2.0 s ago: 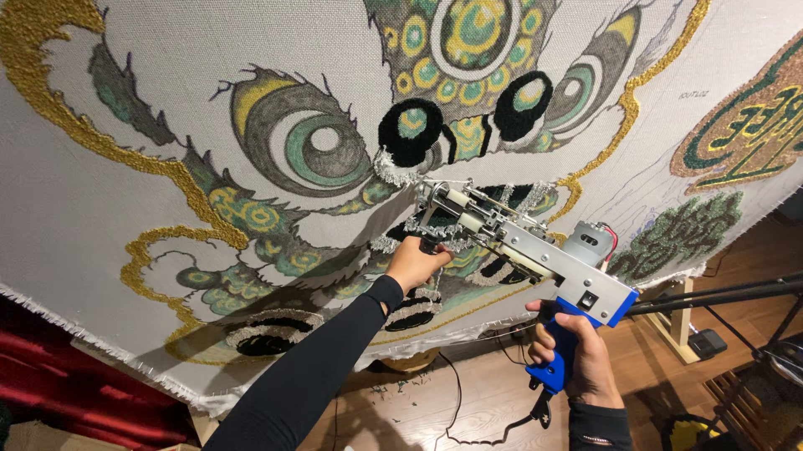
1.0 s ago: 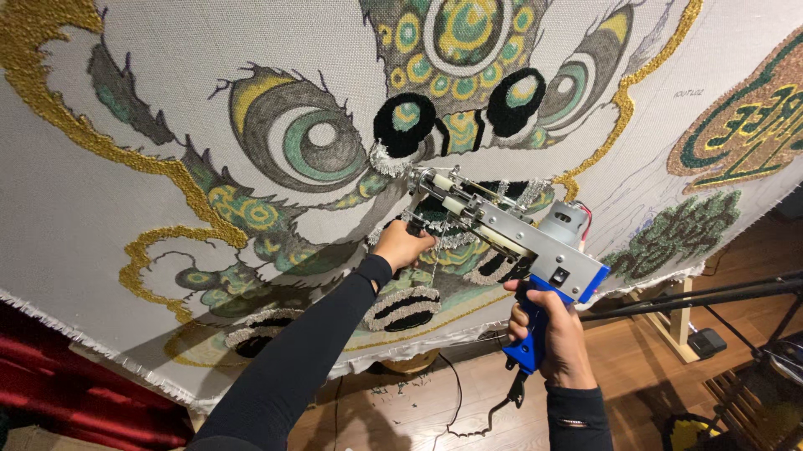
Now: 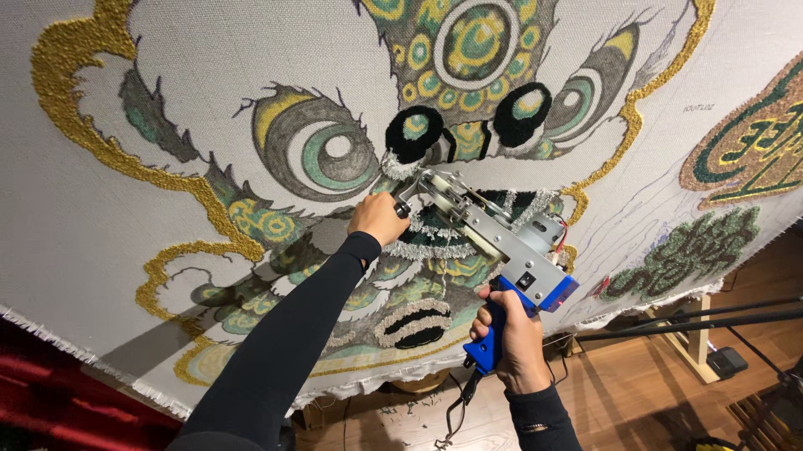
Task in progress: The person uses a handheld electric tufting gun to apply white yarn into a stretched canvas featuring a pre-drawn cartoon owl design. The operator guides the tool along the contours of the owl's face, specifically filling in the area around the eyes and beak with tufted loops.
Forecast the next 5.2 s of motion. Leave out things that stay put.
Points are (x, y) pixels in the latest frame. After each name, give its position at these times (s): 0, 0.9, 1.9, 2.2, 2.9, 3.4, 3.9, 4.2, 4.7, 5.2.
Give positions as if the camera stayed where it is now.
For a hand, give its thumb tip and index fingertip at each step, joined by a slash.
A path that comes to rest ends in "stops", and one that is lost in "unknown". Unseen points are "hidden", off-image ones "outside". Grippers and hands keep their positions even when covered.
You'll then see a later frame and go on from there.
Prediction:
silver and blue tufting gun: (502, 242) (503, 240) (516, 245) (535, 251) (580, 259) (583, 263) (593, 274) (595, 280) (595, 287) (591, 288)
left hand: (406, 220)/(395, 220) (412, 218)/(401, 218) (420, 218)/(406, 224) (457, 237)/(442, 234) (499, 240)/(498, 241) (494, 253)/(496, 247) (459, 237)/(471, 238) (466, 223)/(482, 223) (489, 247)/(502, 256) (490, 248)/(498, 260)
right hand: (497, 293)/(483, 295) (500, 296)/(488, 295) (512, 302)/(499, 297) (549, 312)/(526, 301) (610, 330)/(573, 311) (614, 332)/(575, 316) (633, 347)/(592, 331) (641, 354)/(594, 340) (639, 362)/(594, 346) (632, 362)/(596, 345)

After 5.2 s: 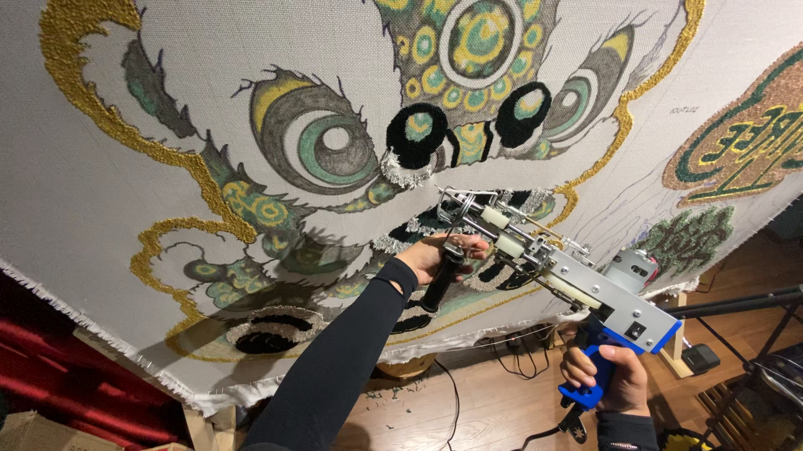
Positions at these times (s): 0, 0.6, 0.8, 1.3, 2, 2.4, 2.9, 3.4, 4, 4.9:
silver and blue tufting gun: (572, 277) (542, 261) (538, 260) (531, 254) (510, 239) (491, 232) (498, 235) stops
left hand: (475, 236)/(483, 248) (421, 224)/(436, 264) (418, 224)/(433, 264) (417, 219)/(430, 261) (402, 202)/(406, 235) (391, 182)/(383, 214) (395, 184)/(388, 219) stops
right hand: (608, 349)/(575, 333) (562, 325)/(533, 309) (556, 323)/(528, 307) (552, 317)/(524, 303) (517, 294)/(499, 285) (484, 283)/(475, 286) (491, 288)/(481, 286) (489, 290)/(483, 285) (491, 288)/(485, 291) (496, 289)/(493, 288)

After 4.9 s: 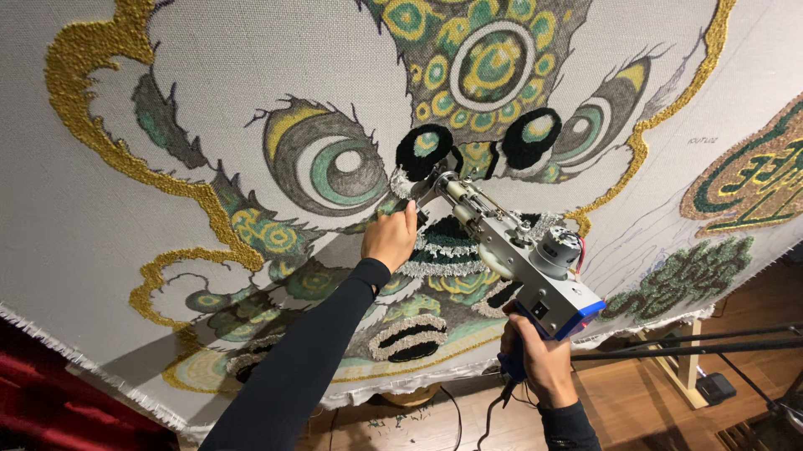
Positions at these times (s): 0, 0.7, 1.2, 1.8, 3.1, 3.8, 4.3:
silver and blue tufting gun: (514, 261) (567, 281) (566, 299) (516, 288) (558, 295) (590, 294) (661, 308)
left hand: (411, 204)/(405, 240) (463, 252)/(451, 269) (461, 296)/(457, 312) (434, 302)/(425, 324) (479, 300)/(471, 320) (514, 313)/(508, 336) (580, 321)/(567, 337)
right hand: (515, 316)/(511, 315) (583, 341)/(565, 331) (634, 347)/(573, 345) (576, 325)/(556, 312) (621, 321)/(615, 291) (654, 309)/(633, 324) (726, 320)/(692, 339)

